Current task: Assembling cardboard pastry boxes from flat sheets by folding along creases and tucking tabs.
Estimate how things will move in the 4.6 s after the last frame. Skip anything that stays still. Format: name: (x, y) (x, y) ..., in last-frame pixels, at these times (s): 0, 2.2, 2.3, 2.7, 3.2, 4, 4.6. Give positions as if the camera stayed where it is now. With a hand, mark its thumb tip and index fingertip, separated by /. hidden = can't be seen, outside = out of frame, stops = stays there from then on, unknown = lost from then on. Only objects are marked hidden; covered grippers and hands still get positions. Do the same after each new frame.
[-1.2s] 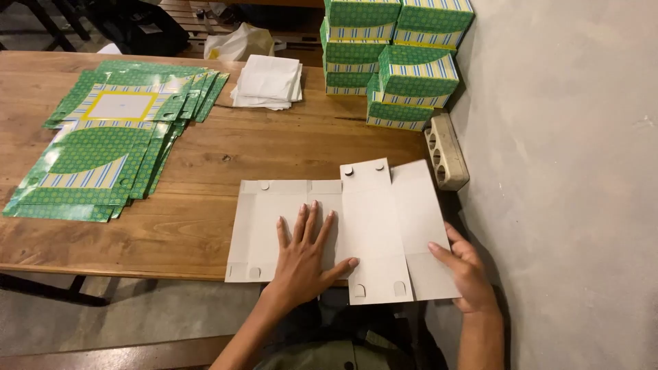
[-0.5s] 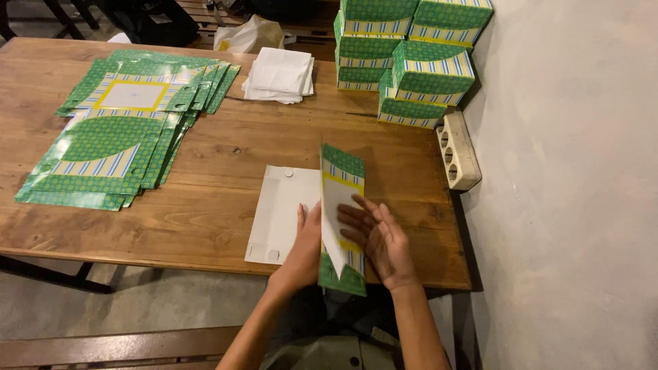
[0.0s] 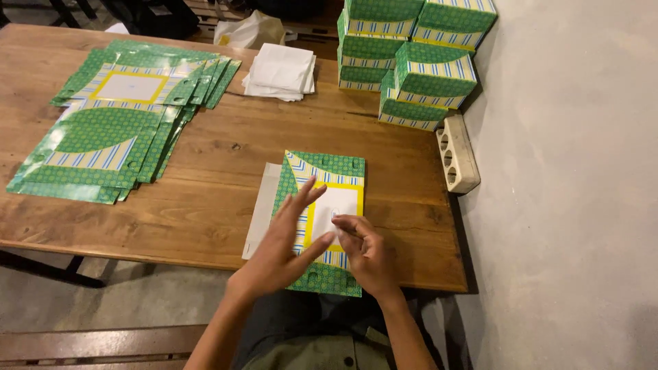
left hand: (331, 241)/(317, 182) (353, 249)/(336, 195) (354, 247)/(337, 195) (354, 247)/(337, 195) (356, 246)/(337, 194) (357, 250)/(341, 194) (356, 240)/(343, 185)
right hand: (339, 232)/(332, 220) (517, 224)/(497, 192) (382, 221)/(390, 196) (356, 214)/(382, 186) (357, 177)/(385, 153) (358, 175)/(382, 151) (355, 230)/(376, 194)

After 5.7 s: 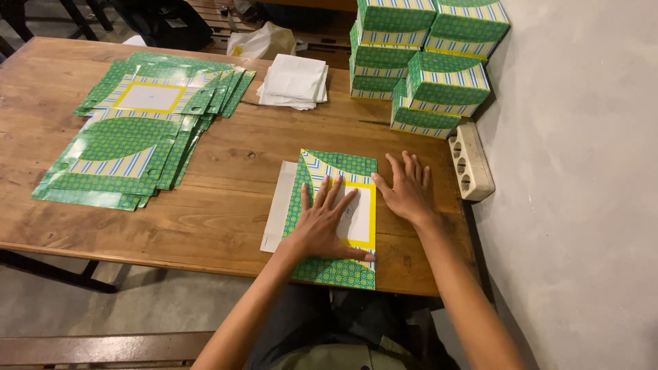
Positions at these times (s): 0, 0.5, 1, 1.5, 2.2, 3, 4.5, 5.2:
left hand: (374, 261)/(357, 191) (356, 219)/(358, 193) (353, 219)/(357, 194) (354, 218)/(357, 194) (355, 219)/(357, 194) (315, 190)/(297, 176) (324, 181)/(298, 158) (314, 182)/(305, 155)
right hand: (372, 175)/(387, 155) (364, 223)/(385, 189) (368, 228)/(389, 199) (371, 182)/(390, 163) (369, 244)/(385, 215) (370, 186)/(382, 171) (364, 212)/(375, 187) (366, 210)/(374, 186)

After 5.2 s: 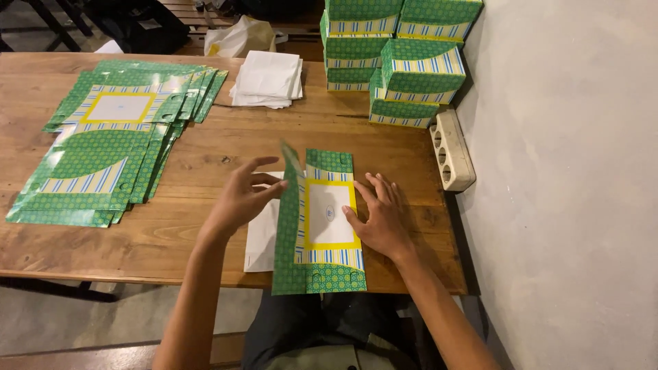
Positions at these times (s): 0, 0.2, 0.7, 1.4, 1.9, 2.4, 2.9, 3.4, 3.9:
green patterned cardboard box blank: (311, 222) (315, 210) (345, 220) (346, 222) (338, 220) (368, 218) stops
left hand: (286, 186)/(276, 157) (301, 162)/(301, 150) (364, 248)/(366, 214) (282, 254)/(247, 211) (254, 241)/(234, 197) (332, 256)/(330, 227) (310, 236)/(300, 204) (311, 193)/(290, 162) (313, 175)/(293, 150)
right hand: (344, 209)/(353, 183) (351, 203)/(354, 185) (412, 182)/(403, 174) (438, 233)/(431, 216) (314, 237)/(323, 203) (377, 200)/(379, 177) (336, 224)/(339, 192) (351, 222)/(360, 194) (352, 218)/(359, 191)

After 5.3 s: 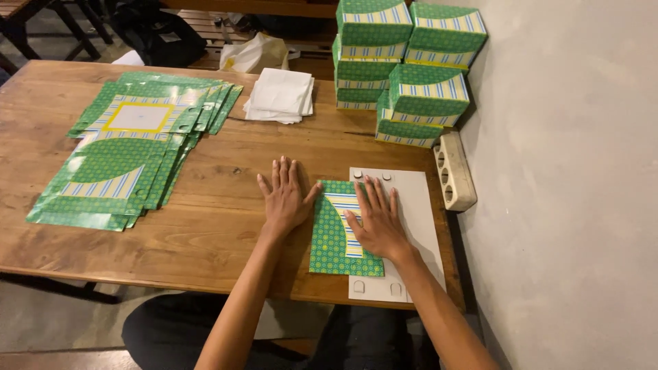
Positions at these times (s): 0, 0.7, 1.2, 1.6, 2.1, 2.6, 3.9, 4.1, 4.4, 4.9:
green patterned cardboard box blank: (374, 233) (377, 235) (375, 235) (375, 233) (374, 234) (376, 235) (257, 157) (331, 173) (341, 241) (336, 238)
left hand: (322, 186)/(295, 162) (320, 244)/(297, 212) (320, 244)/(295, 210) (318, 210)/(295, 182) (343, 238)/(317, 197) (351, 281)/(343, 247) (211, 184)/(216, 180) (374, 220)/(382, 219) (400, 278)/(399, 253) (355, 264)/(345, 221)
right hand: (343, 212)/(355, 184) (349, 212)/(357, 184) (359, 207)/(366, 183) (359, 207)/(368, 183) (371, 196)/(376, 176) (395, 189)/(392, 173) (378, 227)/(367, 218) (375, 224)/(362, 217) (381, 231)/(373, 217) (384, 258)/(384, 232)

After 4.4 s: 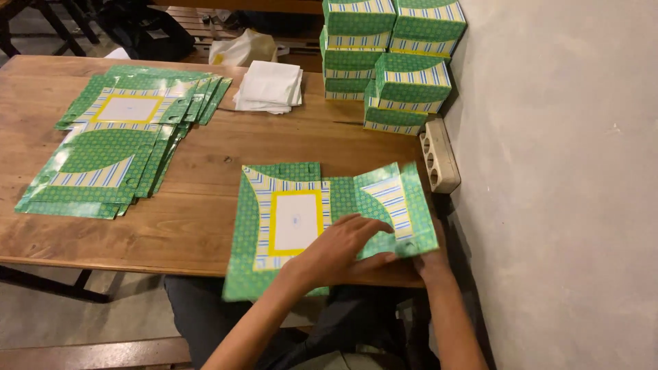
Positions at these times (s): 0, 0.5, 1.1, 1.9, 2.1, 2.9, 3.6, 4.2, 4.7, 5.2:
green patterned cardboard box blank: (331, 221) (326, 222) (305, 226) (303, 227) (303, 226) (301, 226) (304, 224) (344, 157) (294, 179) (292, 194)
left hand: (388, 253)/(387, 230) (346, 245)/(335, 205) (353, 239)/(345, 210) (353, 243)/(342, 215) (353, 243)/(341, 214) (350, 243)/(314, 198) (325, 228)/(302, 187) (337, 187)/(296, 123) (212, 193)/(185, 168) (307, 235)/(299, 199)
right hand: (370, 211)/(362, 199) (374, 240)/(374, 215) (358, 246)/(357, 217) (360, 194)/(375, 169) (359, 193)/(375, 169) (358, 250)/(377, 214) (359, 192)/(374, 174) (402, 166)/(393, 165) (373, 184)/(376, 180) (378, 193)/(381, 178)

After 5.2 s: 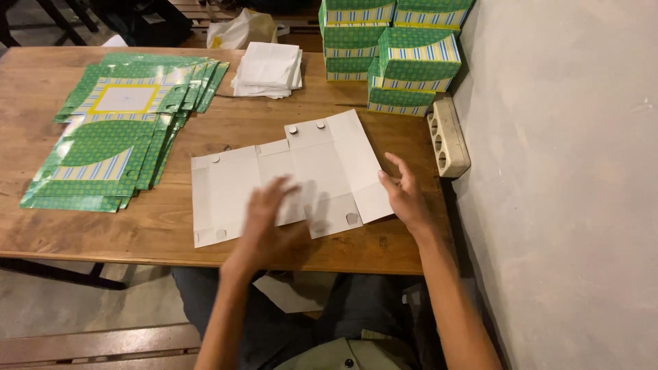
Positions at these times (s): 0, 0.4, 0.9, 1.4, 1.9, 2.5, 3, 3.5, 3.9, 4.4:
green patterned cardboard box blank: (291, 181) (298, 189) (299, 185) (293, 184) (290, 184) (286, 182) (294, 188) (296, 194) stops
left hand: (307, 223)/(297, 186) (345, 252)/(340, 213) (347, 217)/(336, 177) (341, 189)/(344, 175) (333, 186)/(339, 170) (340, 197)/(350, 184) (339, 204)/(353, 194) (341, 211)/(355, 202) (343, 213)/(358, 206) (343, 213)/(358, 207)
right hand: (380, 178)/(383, 162) (395, 216)/(389, 194) (354, 204)/(349, 192) (364, 239)/(363, 212) (363, 223)/(352, 213) (358, 225)/(349, 223) (364, 223)/(357, 221) (365, 219)/(360, 220) stops

